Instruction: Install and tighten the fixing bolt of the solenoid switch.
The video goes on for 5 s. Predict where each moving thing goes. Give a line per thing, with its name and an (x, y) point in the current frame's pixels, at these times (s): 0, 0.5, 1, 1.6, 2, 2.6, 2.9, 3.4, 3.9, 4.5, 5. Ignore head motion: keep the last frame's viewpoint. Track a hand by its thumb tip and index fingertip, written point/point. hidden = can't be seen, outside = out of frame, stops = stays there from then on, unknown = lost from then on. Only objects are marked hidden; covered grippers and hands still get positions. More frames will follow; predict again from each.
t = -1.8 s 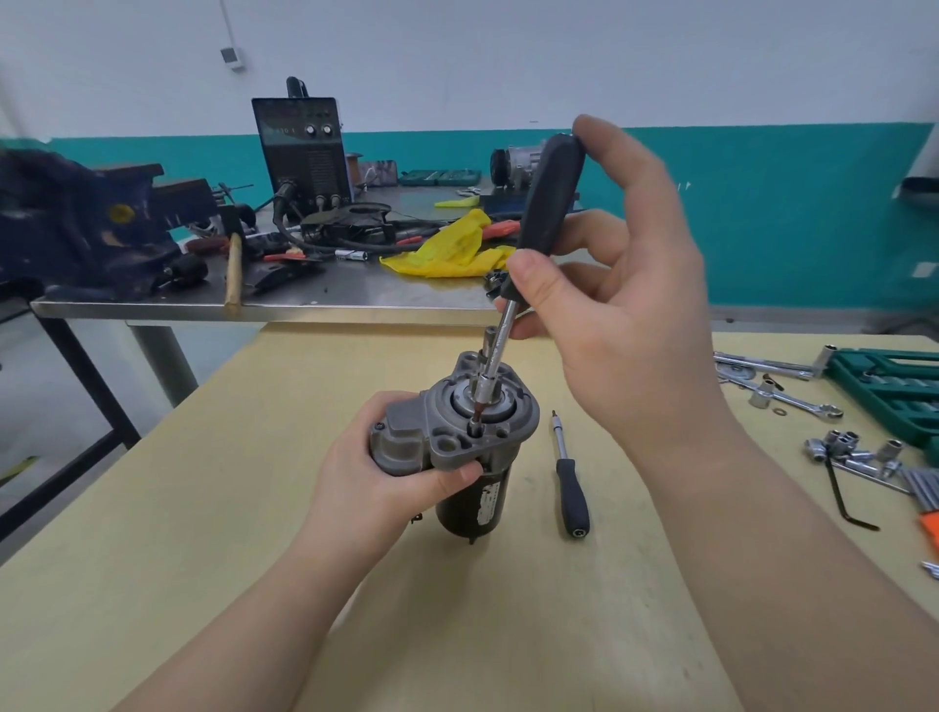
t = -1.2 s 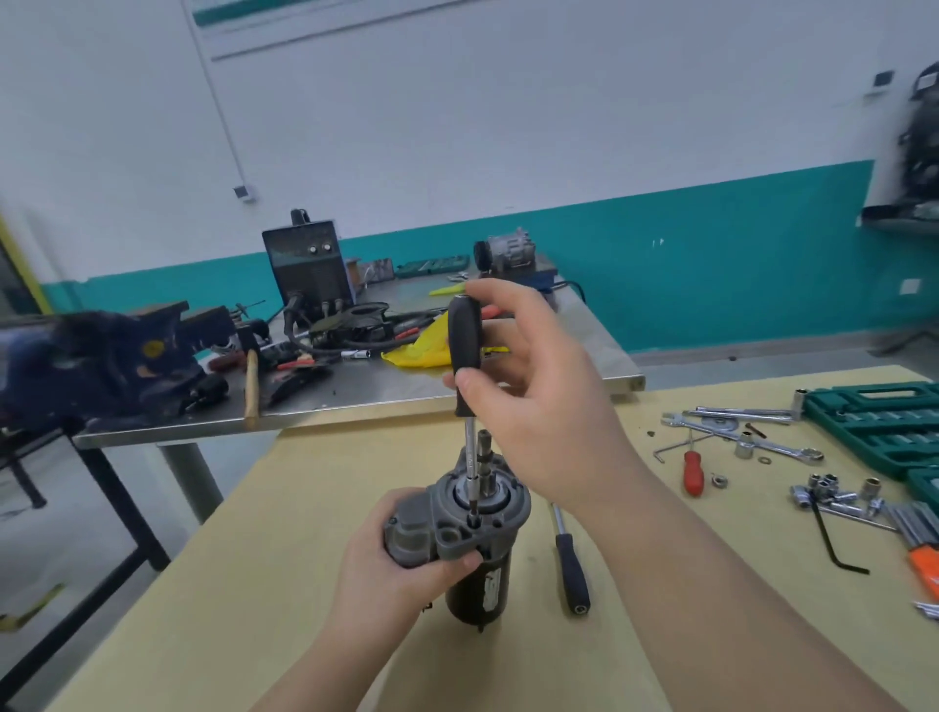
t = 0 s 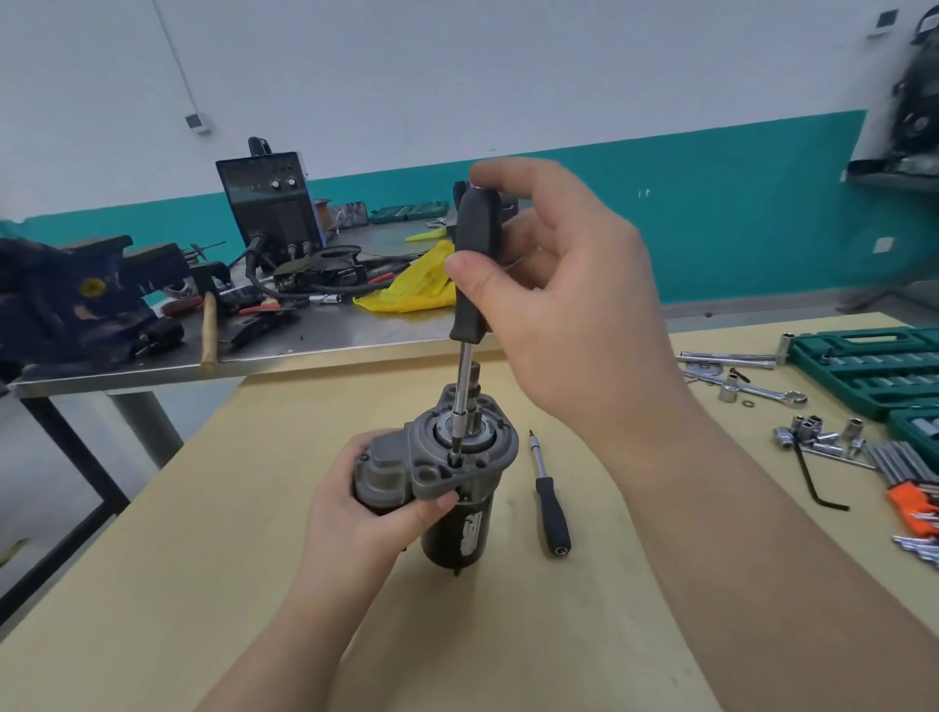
left hand: (452, 502)/(416, 443) (457, 504)/(419, 441) (460, 528)/(420, 445) stops
right hand: (457, 253)/(471, 179) (474, 256)/(474, 182) (479, 255)/(479, 179) (472, 239)/(487, 181) (476, 243)/(485, 174) (503, 237)/(487, 173) (480, 230)/(485, 168) (499, 234)/(478, 171) (491, 234)/(484, 176) (481, 230)/(489, 176) (499, 229)/(485, 179)

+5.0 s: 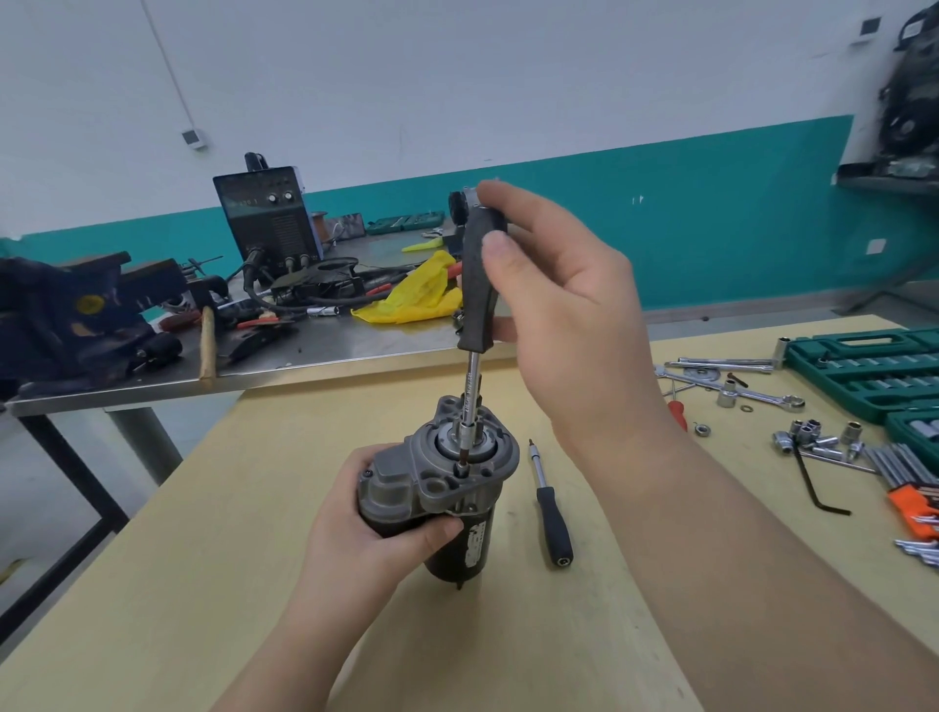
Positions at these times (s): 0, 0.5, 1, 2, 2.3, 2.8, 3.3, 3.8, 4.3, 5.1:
right hand: (494, 244)/(479, 195) (498, 249)/(478, 196) (481, 253)/(473, 198) (492, 242)/(477, 197) (483, 247)/(485, 200) (487, 244)/(484, 201) (498, 247)/(476, 199) (493, 250)/(477, 200) (475, 249)/(476, 202) (480, 251)/(483, 204)

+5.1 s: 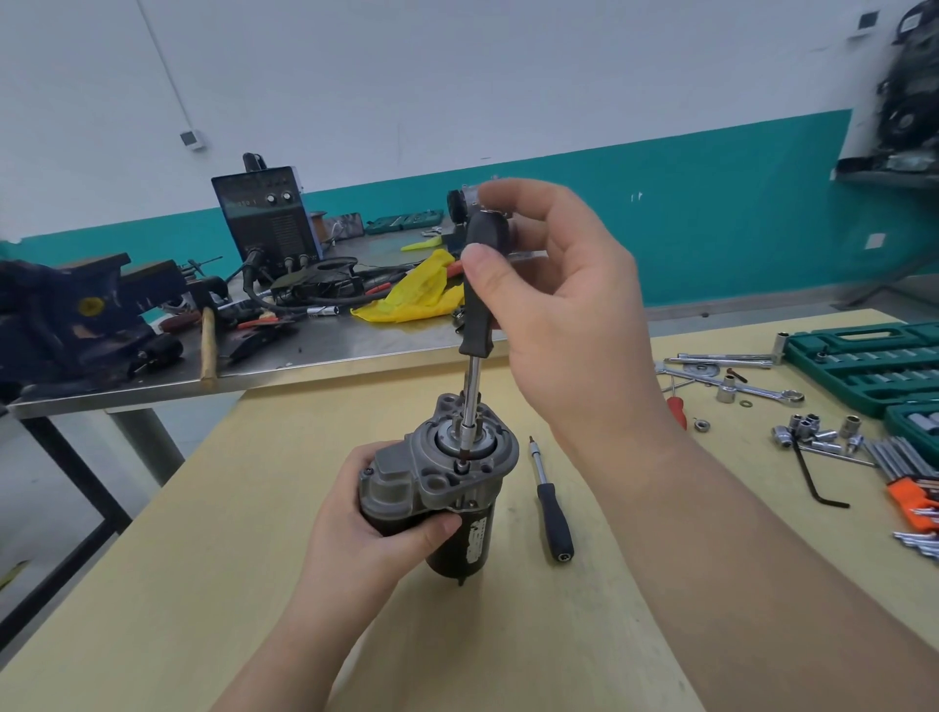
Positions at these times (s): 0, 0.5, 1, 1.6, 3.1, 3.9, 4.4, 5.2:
right hand: (477, 248)/(481, 201) (480, 244)/(481, 201) (493, 244)/(476, 204) (471, 249)/(475, 199) (482, 246)/(473, 198) (506, 245)/(480, 207) (493, 250)/(486, 201) (510, 247)/(484, 203)

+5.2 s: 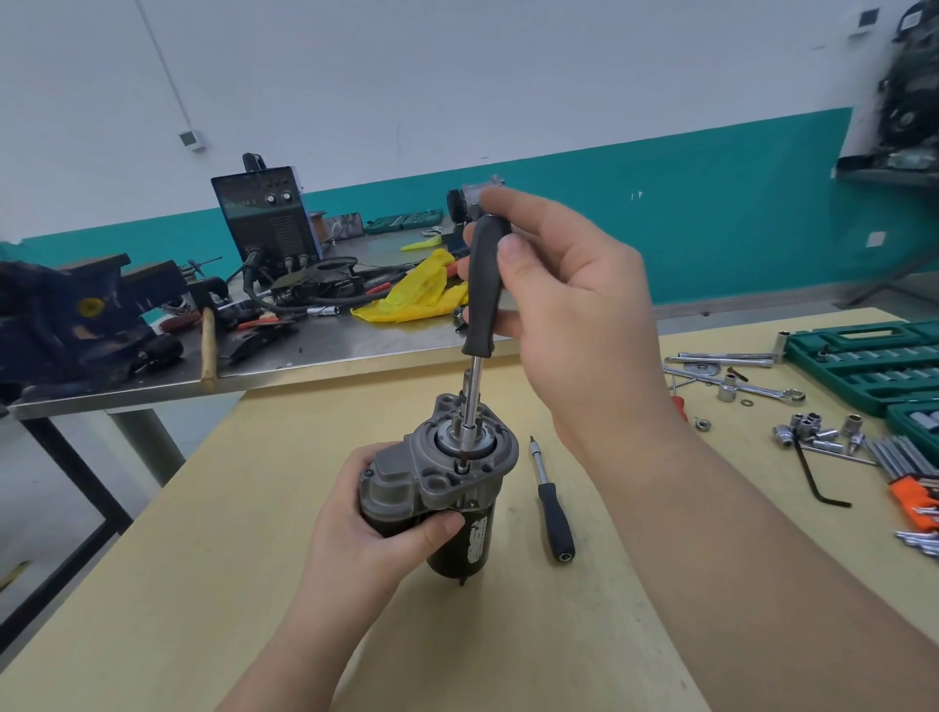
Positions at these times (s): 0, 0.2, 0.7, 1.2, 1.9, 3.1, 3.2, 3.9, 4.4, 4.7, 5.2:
right hand: (511, 246)/(484, 203) (480, 250)/(484, 204) (491, 243)/(481, 205) (495, 250)/(479, 211) (500, 243)/(482, 206) (491, 245)/(482, 206) (474, 249)/(480, 205) (479, 253)/(472, 205) (469, 256)/(473, 206) (476, 255)/(470, 206) (470, 250)/(473, 206)

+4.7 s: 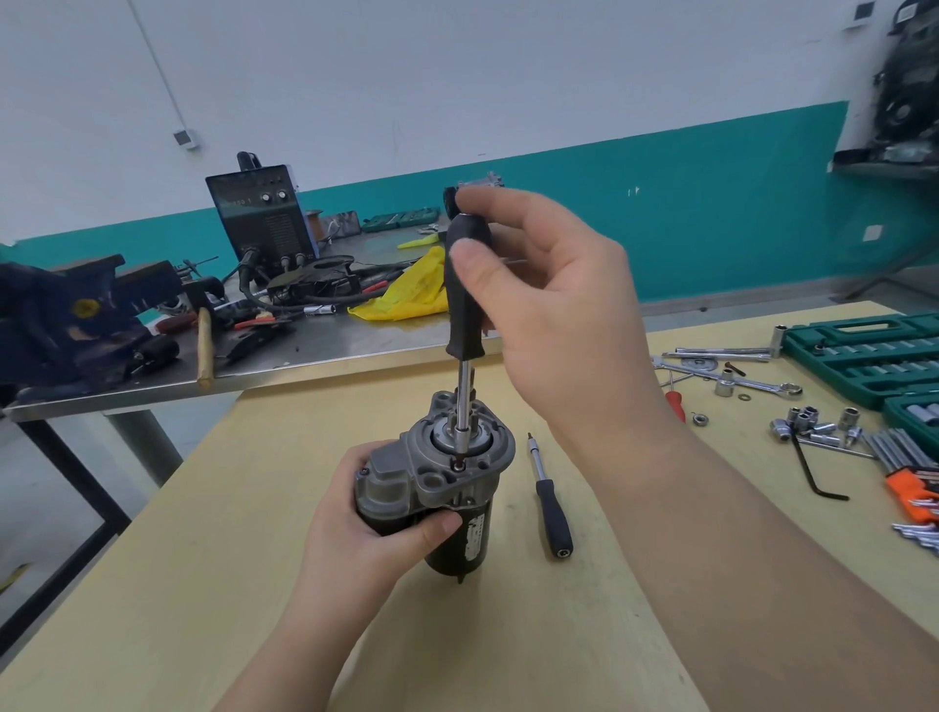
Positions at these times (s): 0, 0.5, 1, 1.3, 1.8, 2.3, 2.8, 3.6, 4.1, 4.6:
right hand: (470, 250)/(463, 201) (464, 246)/(466, 201) (476, 241)/(468, 205) (467, 249)/(469, 205) (479, 238)/(467, 204) (494, 230)/(470, 207) (487, 243)/(471, 203) (494, 243)/(467, 201) (488, 240)/(464, 200) (480, 245)/(464, 205)

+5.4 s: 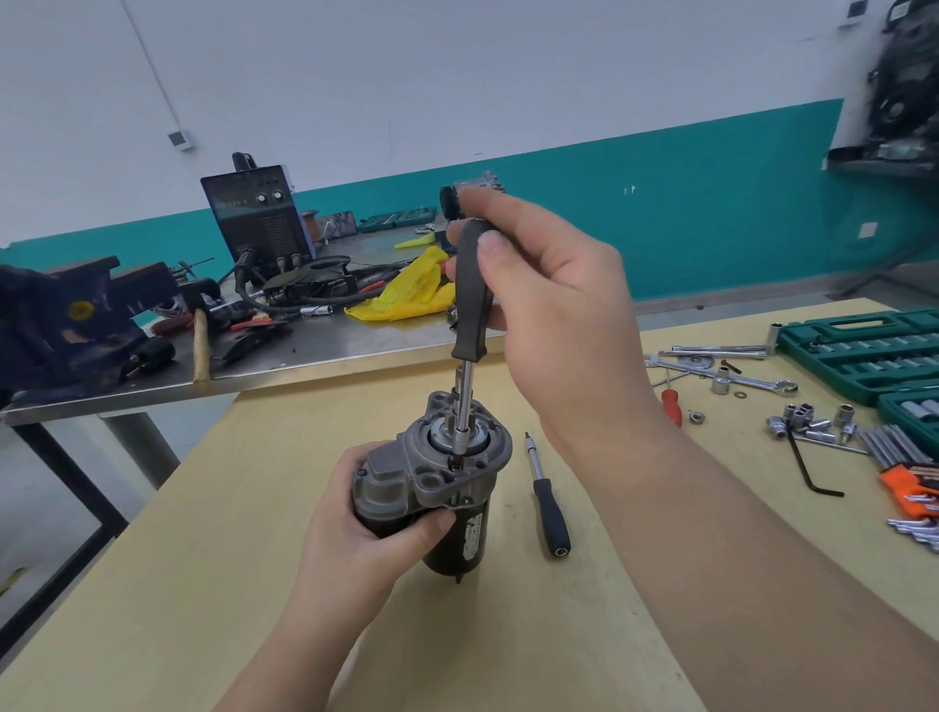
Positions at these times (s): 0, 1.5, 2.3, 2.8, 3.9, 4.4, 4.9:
right hand: (490, 242)/(467, 198) (479, 243)/(462, 203) (474, 237)/(458, 205) (481, 246)/(466, 201) (469, 240)/(472, 206) (485, 244)/(468, 204) (488, 248)/(466, 201)

